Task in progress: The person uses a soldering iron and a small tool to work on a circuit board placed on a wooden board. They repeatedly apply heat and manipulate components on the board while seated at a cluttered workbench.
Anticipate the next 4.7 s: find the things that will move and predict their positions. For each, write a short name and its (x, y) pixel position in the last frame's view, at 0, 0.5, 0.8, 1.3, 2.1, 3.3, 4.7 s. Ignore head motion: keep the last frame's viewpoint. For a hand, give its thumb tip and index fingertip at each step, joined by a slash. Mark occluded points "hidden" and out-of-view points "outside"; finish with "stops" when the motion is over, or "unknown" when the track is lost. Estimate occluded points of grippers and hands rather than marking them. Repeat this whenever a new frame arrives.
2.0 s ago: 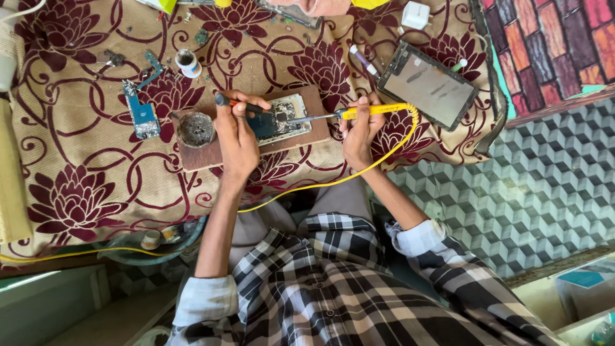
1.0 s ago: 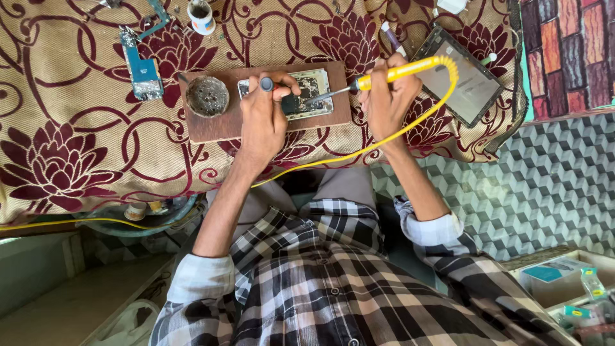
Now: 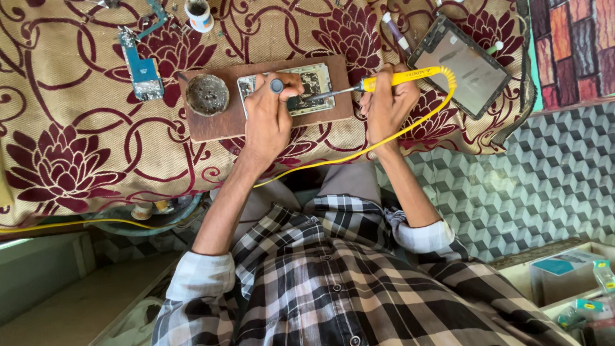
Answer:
yellow soldering iron: (375, 84) (369, 70) (370, 70) (368, 78) (368, 98) (363, 104) (370, 107)
small orange screwdriver with grey cap: (281, 87) (285, 90) (284, 88) (282, 89) (229, 110) (243, 114) (246, 117)
left hand: (284, 89)/(294, 90) (286, 95)/(296, 91) (283, 92)/(295, 90) (284, 89)/(292, 91) (231, 103)/(242, 103) (244, 112)/(254, 108) (250, 112)/(256, 106)
right hand: (385, 69)/(375, 87) (372, 52)/(374, 77) (373, 57)/(366, 80) (373, 64)/(370, 78) (383, 97)/(372, 91) (373, 97)/(367, 99) (383, 97)/(379, 100)

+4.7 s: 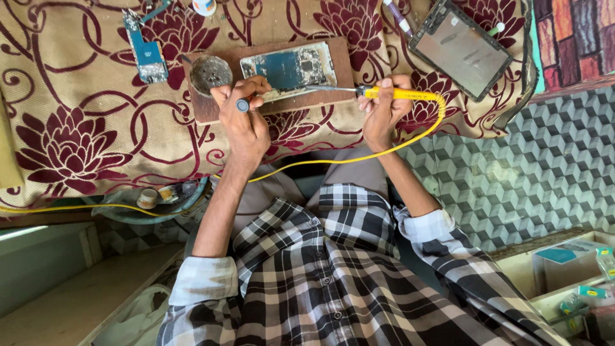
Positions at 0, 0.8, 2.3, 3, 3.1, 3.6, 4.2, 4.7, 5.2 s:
right hand: (388, 82)/(383, 86) (390, 81)/(385, 90) (396, 89)/(391, 95) (388, 86)/(384, 95) (387, 79)/(383, 93) (375, 74)/(369, 92) (395, 73)/(386, 81) (373, 91)/(371, 96) (374, 87)/(365, 91)

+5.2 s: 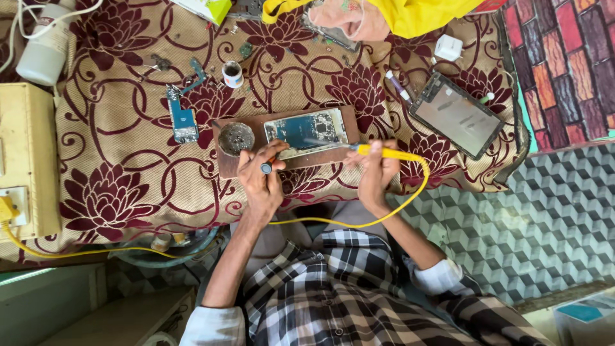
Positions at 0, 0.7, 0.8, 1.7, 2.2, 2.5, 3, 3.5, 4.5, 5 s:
yellow soldering iron: (366, 150) (384, 147) (384, 147) (384, 144) (381, 138) (379, 113) (368, 106) (376, 123) (378, 129) (379, 141)
small orange screwdriver with grey cap: (270, 163) (271, 165) (270, 166) (278, 168) (280, 172) (285, 170) (283, 167) (275, 168) (277, 175) (270, 173)
left hand: (273, 154)/(283, 149) (276, 157)/(286, 154) (273, 156)/(282, 153) (282, 162)/(288, 151) (281, 162)/(289, 151) (284, 165)/(289, 155) (279, 159)/(287, 152) (275, 160)/(284, 153) (280, 168)/(286, 157) (283, 164)/(278, 154)
right hand: (375, 145)/(368, 148) (397, 140)/(392, 144) (396, 139)/(391, 143) (396, 135)/(389, 141) (391, 127)/(389, 136) (384, 100)/(383, 109) (365, 90)/(371, 104) (379, 108)/(378, 122) (384, 118)/(379, 124) (390, 128)/(379, 136)

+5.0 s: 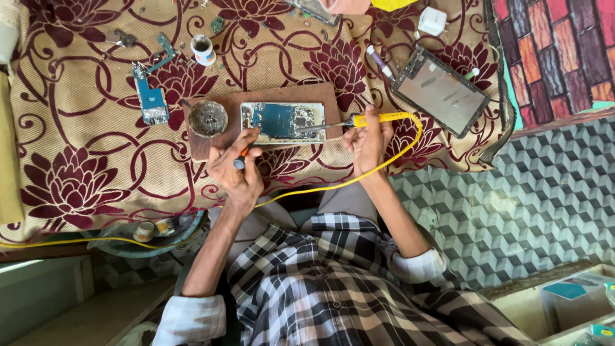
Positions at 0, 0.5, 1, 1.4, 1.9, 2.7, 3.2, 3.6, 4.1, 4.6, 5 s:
yellow soldering iron: (361, 120) (366, 119) (357, 123) (367, 123) (370, 113) (365, 106) (361, 110) (357, 85) (347, 70) (347, 68) (356, 82)
small orange screwdriver with grey cap: (243, 156) (247, 169) (251, 170) (244, 132) (259, 114) (262, 96) (257, 94) (260, 100) (268, 98) stops
opened white phone with blue circuit board: (283, 123) (281, 119) (284, 111) (284, 115) (284, 111) (279, 111) stops
left hand: (257, 146)/(252, 135) (259, 148)/(255, 139) (263, 164)/(260, 147) (246, 128)/(260, 127) (253, 114)/(267, 110) (269, 106)/(282, 98) (264, 99)/(279, 104) (266, 103)/(277, 105) (271, 106)/(283, 100) (277, 103)/(285, 102) (276, 103)/(287, 103)
right hand: (372, 106)/(362, 116) (382, 117)/(367, 116) (369, 120)/(364, 121) (381, 118)/(368, 116) (383, 108)/(374, 113) (378, 95)/(371, 104) (372, 99)/(368, 111) (362, 69)/(362, 86) (347, 54)/(351, 70) (345, 52)/(347, 69) (361, 65)/(356, 82)

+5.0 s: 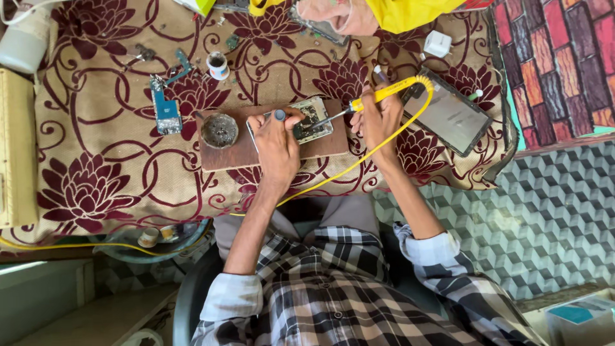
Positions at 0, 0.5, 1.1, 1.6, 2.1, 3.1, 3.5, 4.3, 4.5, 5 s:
yellow soldering iron: (362, 103) (372, 121) (362, 102) (357, 93) (357, 112) (365, 124) (360, 116) (359, 109) (368, 122) (378, 129)
left hand: (288, 121)/(298, 120) (288, 119)/(296, 121) (290, 120)/(295, 120) (293, 119)/(295, 120) (289, 122)/(297, 121) (289, 129)/(295, 132) (289, 130)/(296, 131) (281, 131)/(290, 126) (279, 132)/(288, 126) (286, 138)/(298, 129)
right hand: (367, 87)/(363, 102) (383, 111)/(380, 115) (367, 87)/(369, 102) (358, 77)/(362, 95) (363, 101)/(360, 112) (374, 112)/(374, 122) (367, 103)/(366, 116) (363, 99)/(363, 111) (376, 112)/(373, 112) (397, 122)/(383, 125)

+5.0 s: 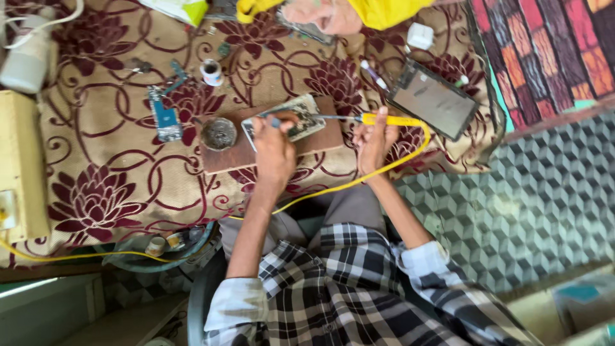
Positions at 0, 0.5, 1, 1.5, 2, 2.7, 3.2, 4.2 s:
yellow soldering iron: (369, 119) (374, 119) (377, 121) (375, 120) (375, 116) (391, 119) (392, 125) (373, 112)
small orange screwdriver with grey cap: (279, 122) (289, 126) (294, 127) (295, 131) (304, 127) (316, 130) (298, 134) (299, 129)
left hand: (280, 133)/(291, 123) (287, 133)/(294, 124) (292, 133)/(299, 122) (294, 136)/(297, 124) (297, 134)/(296, 126) (310, 135)/(307, 127) (296, 146)/(299, 129) (301, 136)/(307, 133)
right hand: (387, 111)/(373, 115) (393, 114)/(380, 118) (394, 114)/(383, 118) (393, 113)/(382, 117) (391, 110)/(384, 114) (389, 114)/(378, 128) (410, 126)/(398, 126) (381, 103)/(383, 113)

